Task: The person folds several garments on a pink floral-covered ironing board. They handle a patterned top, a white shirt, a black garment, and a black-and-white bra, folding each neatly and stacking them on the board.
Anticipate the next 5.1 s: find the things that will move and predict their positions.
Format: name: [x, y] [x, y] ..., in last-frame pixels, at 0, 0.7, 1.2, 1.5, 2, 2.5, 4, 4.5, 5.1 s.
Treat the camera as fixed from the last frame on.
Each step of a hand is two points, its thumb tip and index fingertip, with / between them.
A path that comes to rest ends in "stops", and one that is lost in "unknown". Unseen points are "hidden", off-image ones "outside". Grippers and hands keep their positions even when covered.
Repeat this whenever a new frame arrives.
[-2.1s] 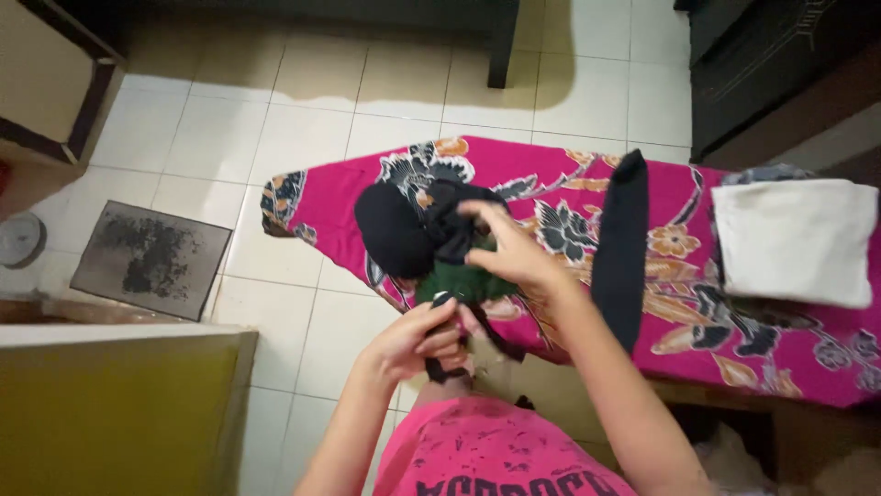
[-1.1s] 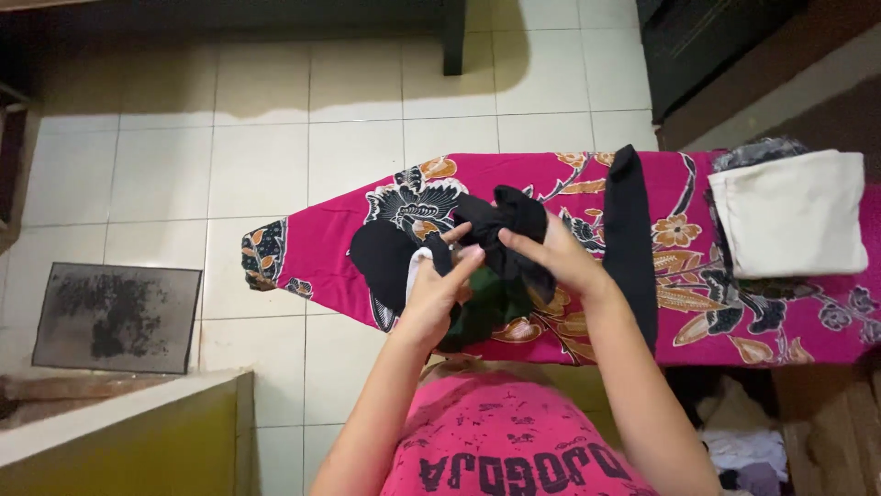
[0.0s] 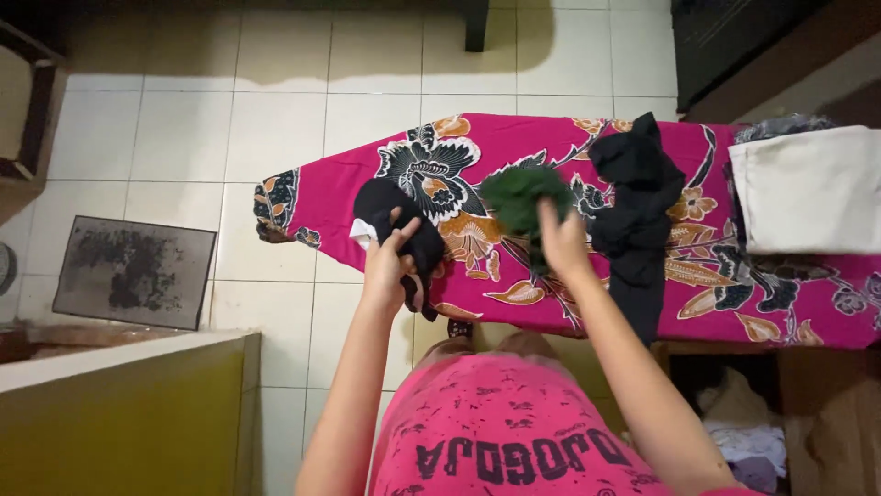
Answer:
black and white strappy garment bundle: [392, 262] [513, 261] [639, 273] [748, 306] [754, 309] [777, 303] [737, 282] [731, 258] [747, 268]
dark green garment: [524, 204] [484, 219] stops
left hand: [397, 233]/[396, 211] [518, 269]/[508, 294] [741, 226]/[694, 241] [854, 290]/[787, 261] [840, 252]/[749, 236] [804, 321]/[818, 242] [675, 315]/[658, 308] [625, 225]/[635, 235] [759, 159]/[776, 213]
right hand: [534, 209]/[543, 203] [548, 270]/[513, 221] [710, 251]/[681, 215] [794, 294]/[761, 286] [811, 296]/[768, 270] [843, 256]/[820, 271] outside outside [784, 337]/[833, 234]

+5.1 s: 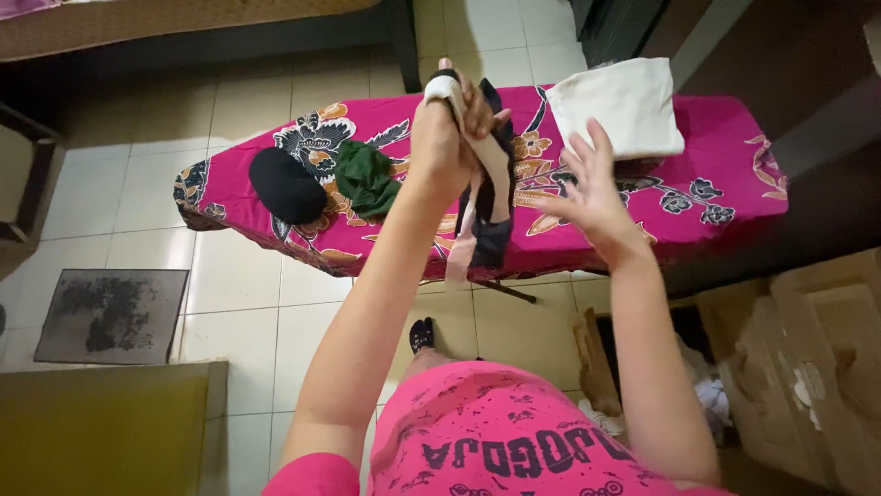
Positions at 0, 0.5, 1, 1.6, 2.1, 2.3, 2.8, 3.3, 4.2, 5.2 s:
black and white strappy garment bundle: [475, 152] [450, 162] [403, 124] [409, 104] [461, 137] [492, 159] [530, 194] [543, 168] [523, 165] [508, 155]
crumpled black garment: [496, 138] [496, 138] [496, 138] [496, 138] [496, 138] [496, 138] [496, 138] [496, 138] [441, 103] [331, 105]
left hand: [442, 65]/[468, 101] [409, 156]/[417, 161] [430, 196]/[386, 112] [411, 98]/[431, 81] [414, 130]/[424, 133] [446, 175]/[463, 171] [547, 208]/[525, 185] [561, 196]/[538, 172] [448, 191]/[434, 173] [382, 175]/[383, 167]
right hand: [528, 207]/[564, 134] [490, 117]/[477, 125] [391, 88]/[386, 91] [460, 70]/[451, 71] [469, 128]/[456, 124] [533, 138]/[509, 140] [528, 180]/[530, 171] [516, 185]/[518, 153] [513, 169]/[523, 134] [400, 175]/[414, 163]

